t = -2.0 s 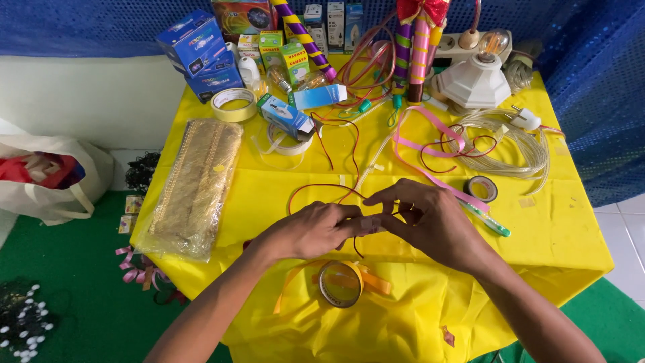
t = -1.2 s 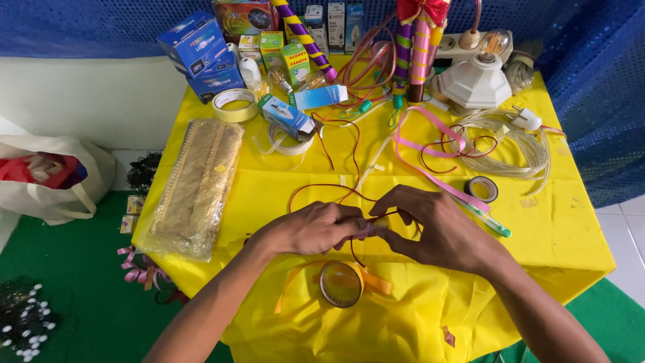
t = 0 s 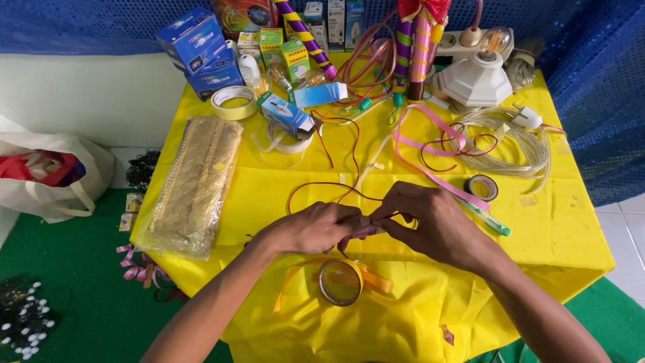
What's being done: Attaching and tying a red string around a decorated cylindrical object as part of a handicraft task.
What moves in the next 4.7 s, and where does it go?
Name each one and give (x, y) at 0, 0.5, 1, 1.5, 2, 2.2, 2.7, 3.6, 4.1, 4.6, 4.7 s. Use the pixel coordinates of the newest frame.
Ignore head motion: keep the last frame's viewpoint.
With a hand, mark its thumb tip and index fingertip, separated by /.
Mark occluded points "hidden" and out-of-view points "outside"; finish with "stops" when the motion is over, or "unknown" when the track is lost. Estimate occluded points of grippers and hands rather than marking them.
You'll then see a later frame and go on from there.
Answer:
left hand: (366, 219)/(359, 238) (366, 219)/(365, 238) (363, 221)/(356, 241) (368, 221)/(355, 239) (372, 231)/(362, 243) (375, 234)/(363, 244) (367, 219)/(359, 231) (355, 222)/(355, 232) (359, 224)/(363, 236) (370, 232)/(365, 245) (371, 230)/(366, 243)
right hand: (381, 224)/(374, 223) (382, 226)/(373, 220) (384, 228)/(375, 228) (384, 228)/(378, 224) (383, 222)/(382, 223) (375, 225)/(373, 224) (373, 233)/(368, 228) (389, 222)/(378, 202) (380, 226)/(371, 221) stops

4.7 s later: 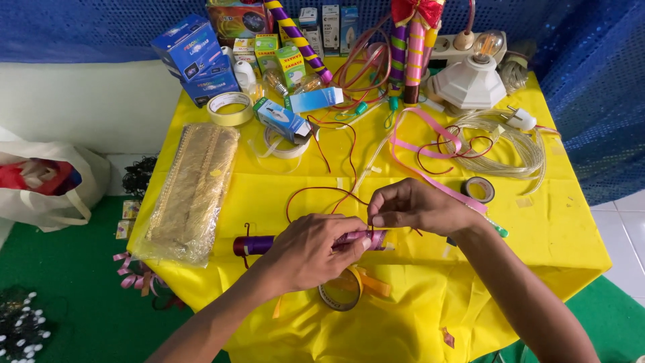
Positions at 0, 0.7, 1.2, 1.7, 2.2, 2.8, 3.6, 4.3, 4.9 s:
purple and pink ribbon-wrapped tube: (307, 242) (302, 234) (298, 229) (295, 240) (293, 248) (293, 247) (289, 221) (289, 226) (283, 243)
thin red string: (352, 194) (350, 193) (352, 196) (346, 201) (349, 203) stops
left hand: (368, 233)/(363, 246) (355, 219)/(352, 230) (353, 219)/(346, 216) (358, 235)/(351, 234) (359, 249)/(352, 241) (355, 244)/(350, 233) (338, 203)/(338, 210) (343, 212)/(343, 221) (354, 240)/(351, 222)
right hand: (370, 223)/(367, 225) (365, 236)/(361, 237) (372, 242)/(367, 249) (375, 215)/(370, 225) (368, 229)/(365, 229) (362, 229)/(365, 232) (354, 229)/(352, 228) (369, 204)/(367, 208) (364, 215)/(362, 216)

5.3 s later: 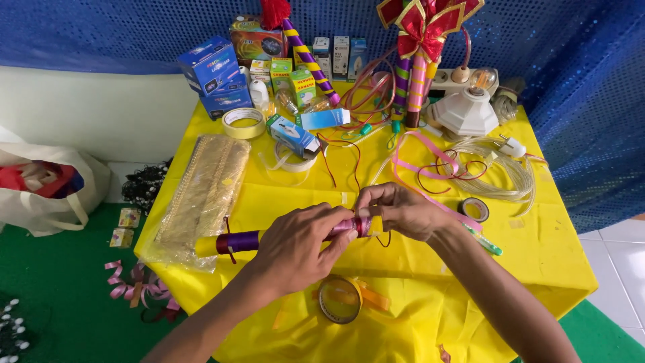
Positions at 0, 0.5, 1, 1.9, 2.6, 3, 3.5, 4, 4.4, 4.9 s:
purple and pink ribbon-wrapped tube: (291, 236) (285, 220) (286, 218) (291, 237) (287, 229) (286, 222) (292, 226) (294, 232) (291, 229) (282, 217)
thin red string: (361, 218) (350, 217) (351, 216) (362, 221) (356, 217) (354, 213) (360, 209) (363, 217) (359, 215) (346, 207)
left hand: (351, 230)/(354, 223) (338, 202)/(338, 206) (339, 204)/(338, 205) (352, 226)/(354, 226) (345, 217)/(347, 213) (340, 204)/(339, 206) (345, 213)/(344, 217) (352, 223)/(354, 222) (348, 220)/(351, 216) (332, 197)/(332, 201)
right hand: (362, 215)/(359, 216) (349, 219)/(347, 217) (366, 216)/(361, 218) (367, 208)/(361, 208) (359, 227)/(351, 224) (359, 229)/(354, 230) (373, 210)/(368, 211) (371, 204)/(365, 204) (375, 211)/(361, 207) (349, 221)/(349, 223)

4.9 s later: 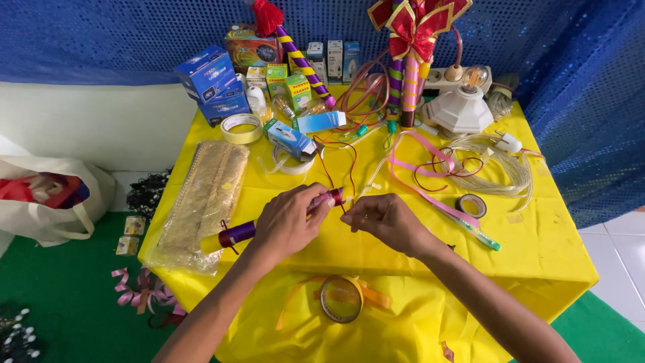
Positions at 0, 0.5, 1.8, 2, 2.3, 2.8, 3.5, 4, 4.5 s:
purple and pink ribbon-wrapped tube: (279, 219) (284, 223) (281, 225) (284, 226) (286, 228) (287, 236) (284, 233) (277, 229) (281, 239)
thin red string: (343, 207) (347, 209) (345, 208) (348, 210) (348, 211) (354, 218) (348, 214) (344, 211) (347, 220)
left hand: (327, 197)/(328, 201) (332, 208)/(331, 213) (331, 207)/(334, 209) (334, 209)/(334, 209) (333, 213)/(335, 216) (338, 225)/(343, 229) (334, 219)/(337, 220) (326, 212)/(328, 214) (329, 225)/(334, 231)
right hand: (346, 221)/(345, 223) (365, 210)/(362, 214) (354, 225)/(353, 229) (361, 222)/(355, 221) (367, 214)/(360, 213) (361, 203)/(357, 202) (359, 223)/(352, 222) (361, 222)/(356, 222) (358, 201)/(351, 201)

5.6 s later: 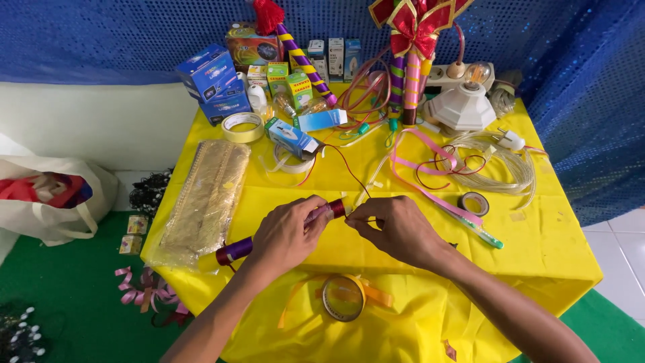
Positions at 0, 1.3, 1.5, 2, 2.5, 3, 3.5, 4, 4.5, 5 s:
thin red string: (344, 211) (343, 216) (338, 209) (341, 213) (343, 217) (349, 223) (343, 218) (339, 207) (347, 220) (348, 221)
left hand: (323, 212)/(326, 216) (326, 219)/(330, 226) (321, 213)/(324, 222) (324, 214)/(327, 222) (325, 218)/(328, 223) (332, 228)/(336, 232) (326, 219)/(329, 226) (320, 211)/(323, 218) (328, 223)/(333, 226) (331, 225)/(336, 229)
right hand: (357, 221)/(350, 220) (357, 216)/(350, 218) (352, 225)/(347, 227) (363, 219)/(354, 219) (356, 210)/(353, 212) (356, 205)/(352, 206) (353, 214)/(346, 216) (358, 216)/(352, 217) (356, 207)/(356, 209) (356, 209)/(351, 210)

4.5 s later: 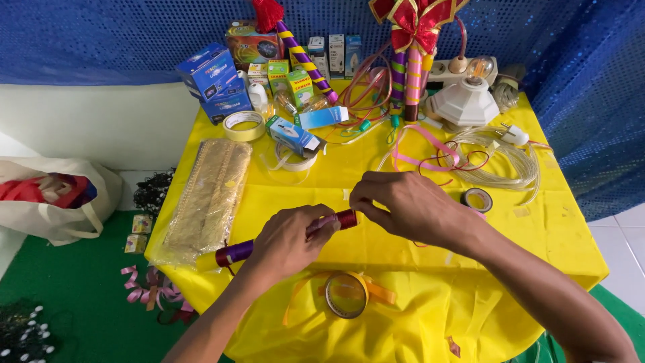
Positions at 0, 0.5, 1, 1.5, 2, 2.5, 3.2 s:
purple and pink ribbon-wrapped tube: (283, 239) (282, 239) (283, 236) (285, 236) (295, 236) (306, 234) (308, 240)
thin red string: (348, 218) (349, 219) (340, 212) (340, 206) (348, 214) (353, 217) (355, 218)
left hand: (329, 221)/(334, 224) (332, 223)/(337, 227) (324, 216)/(328, 225) (323, 210)/(327, 220) (331, 214)/(333, 221) (338, 218)/(339, 224) (341, 221)/(343, 223)
right hand: (357, 205)/(357, 206) (356, 207)/(352, 208) (352, 215)/(348, 215) (361, 216)/(355, 216) (367, 209)/(371, 215) (361, 210)/(366, 215) (357, 214)/(356, 213)

